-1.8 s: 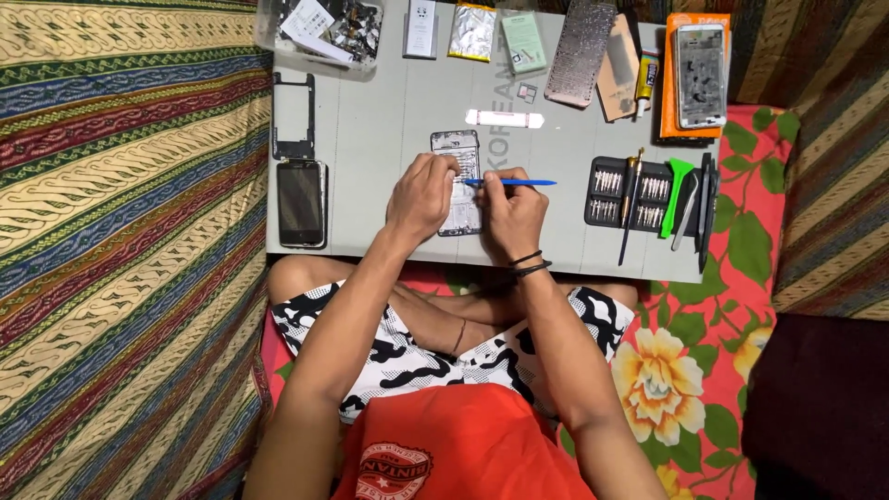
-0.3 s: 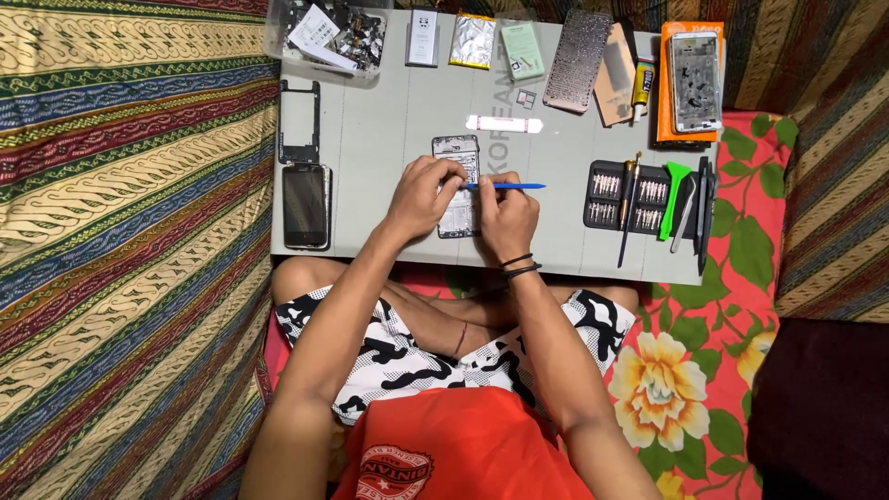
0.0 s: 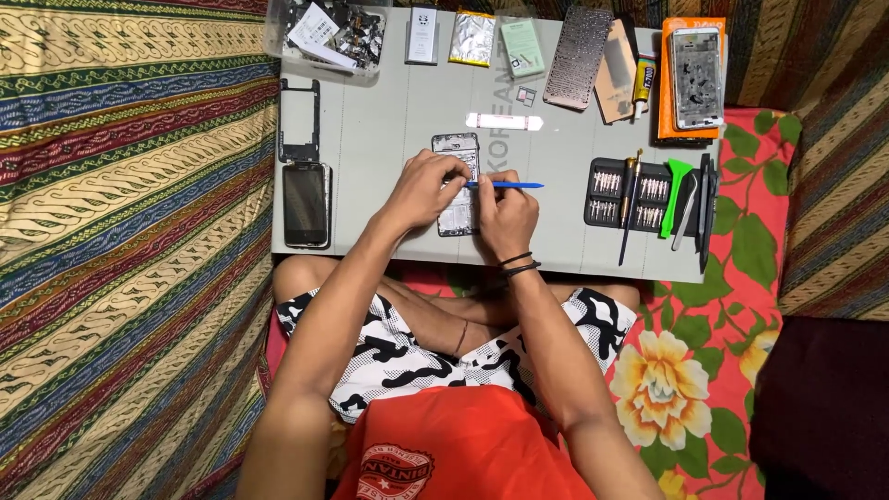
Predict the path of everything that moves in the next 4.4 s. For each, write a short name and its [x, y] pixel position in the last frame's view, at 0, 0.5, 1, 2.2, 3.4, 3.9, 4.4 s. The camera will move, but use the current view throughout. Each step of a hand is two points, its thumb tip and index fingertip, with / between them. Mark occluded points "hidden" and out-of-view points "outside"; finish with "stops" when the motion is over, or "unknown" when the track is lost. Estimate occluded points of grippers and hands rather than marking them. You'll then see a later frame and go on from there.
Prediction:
left hand: [462, 182]/[465, 179] [455, 184]/[454, 182] [461, 179]/[455, 178] [450, 176]/[450, 175] [439, 164]/[442, 165] [444, 178]/[446, 175] [432, 189]/[433, 189]

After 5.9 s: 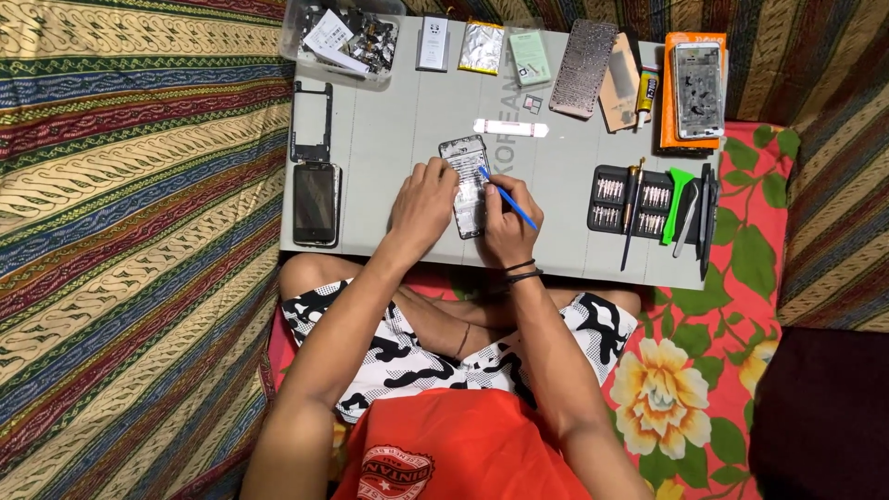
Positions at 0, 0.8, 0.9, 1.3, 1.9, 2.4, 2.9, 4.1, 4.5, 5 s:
blue plastic spudger: [507, 199] [501, 199] [497, 203] [489, 210] [483, 216] [481, 214] [479, 213] [480, 211] stops
right hand: [492, 185]/[490, 180] [485, 187]/[483, 186] [481, 192]/[478, 191] [471, 199]/[472, 202] [468, 202]/[469, 205] [466, 202]/[467, 204] [466, 201]/[467, 202] [464, 200]/[464, 200] [471, 196]/[470, 198] [471, 196]/[470, 198]

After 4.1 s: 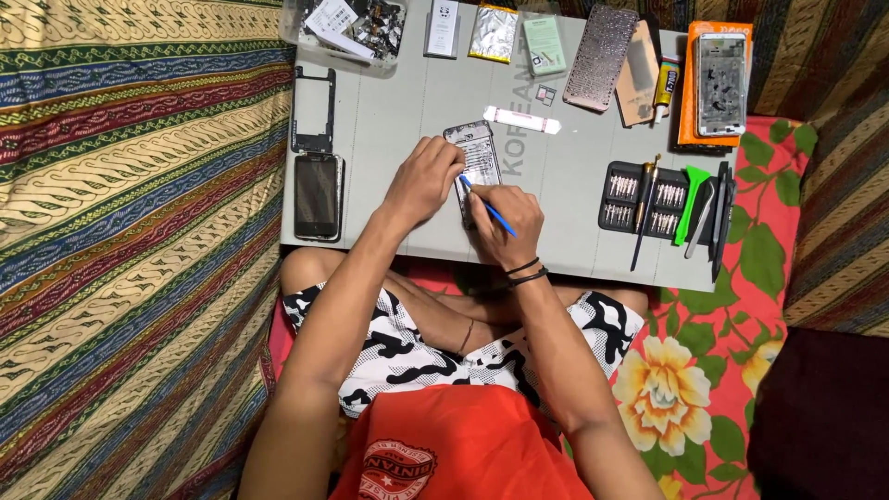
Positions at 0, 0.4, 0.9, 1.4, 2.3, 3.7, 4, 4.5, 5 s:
left hand: [464, 164]/[456, 164] [461, 167]/[455, 165] [456, 174]/[454, 172] [461, 165]/[455, 164] [463, 160]/[457, 160] [459, 156]/[458, 155] [460, 154]/[460, 154] [460, 152]/[459, 153] [444, 137]/[452, 134]

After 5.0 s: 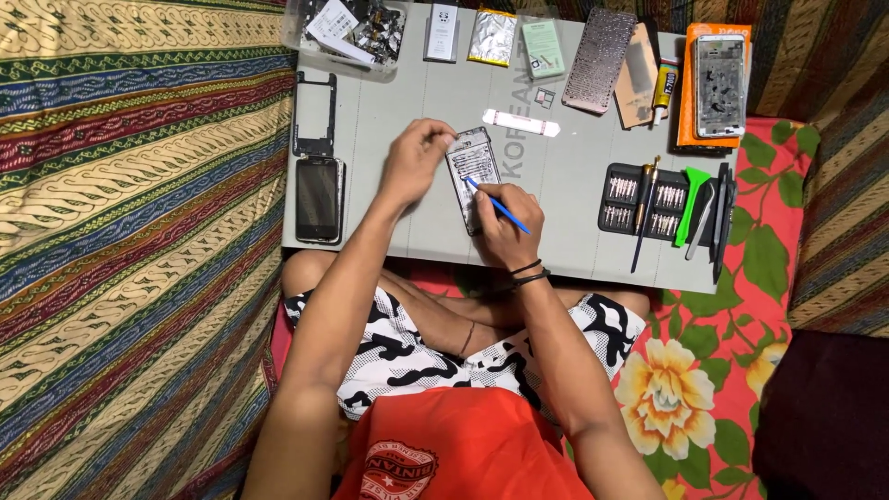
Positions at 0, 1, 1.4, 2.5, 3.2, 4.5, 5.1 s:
disassembled phone frame: [476, 181] [479, 179] [476, 177] [440, 179] [465, 176] stops
blue plastic spudger: [497, 206] [503, 199] [512, 198] [531, 198] [532, 181] [526, 180] [534, 183]
left hand: [446, 139]/[453, 137] [354, 13]/[359, 11] [426, 103]/[452, 90] [449, 207]/[412, 165] [467, 203]/[458, 156] stops
right hand: [481, 191]/[479, 192] [488, 190]/[490, 187] [497, 188]/[497, 183] [525, 181]/[521, 176] [514, 174]/[507, 180] [508, 173]/[502, 180] [515, 175]/[507, 183]

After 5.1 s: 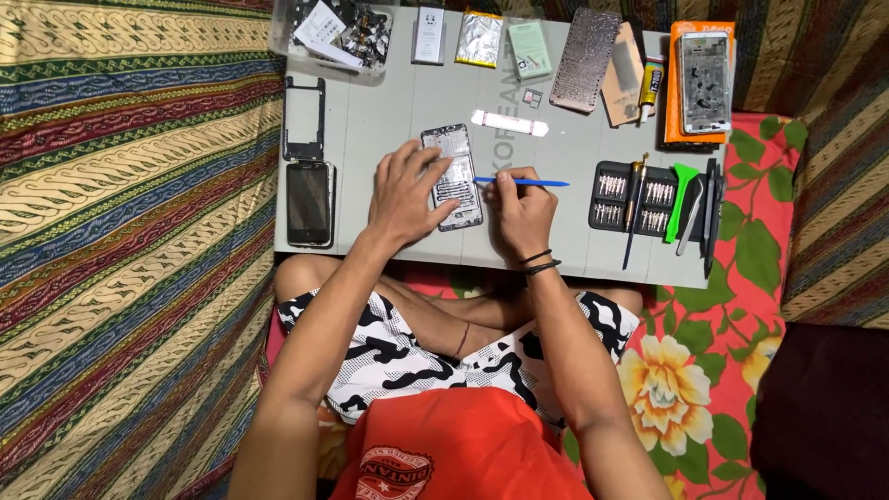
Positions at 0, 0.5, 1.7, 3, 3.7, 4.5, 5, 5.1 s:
left hand: [459, 201]/[449, 161] [467, 178]/[461, 176] [461, 179]/[452, 175] [460, 177]/[457, 173] [461, 173]/[462, 170] [461, 173]/[462, 171] [455, 167]/[458, 165] [450, 171]/[452, 168]

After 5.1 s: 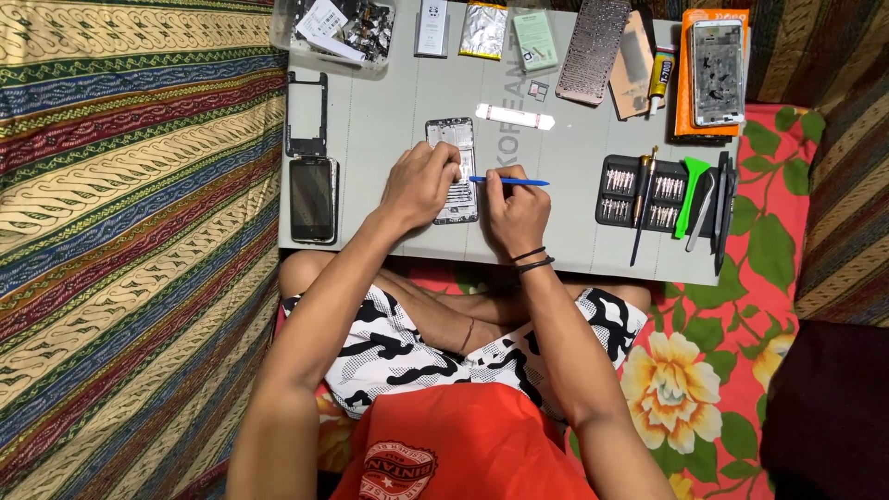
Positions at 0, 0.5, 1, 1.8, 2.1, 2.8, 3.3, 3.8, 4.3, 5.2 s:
disassembled phone frame: [451, 171] [451, 170] [450, 169] [450, 169] [450, 169] [470, 165] stops
blue plastic spudger: [508, 181] [509, 181] [508, 180] [509, 181] [509, 182] [515, 182] [520, 162] [509, 171] stops
left hand: [452, 166]/[454, 164] [454, 171]/[452, 176] [444, 179]/[445, 178] [441, 166]/[442, 162] [436, 176]/[443, 171] [462, 172]/[462, 168] [454, 172]/[456, 170] [452, 171]/[456, 167] [445, 166]/[451, 164] [447, 164]/[449, 164]

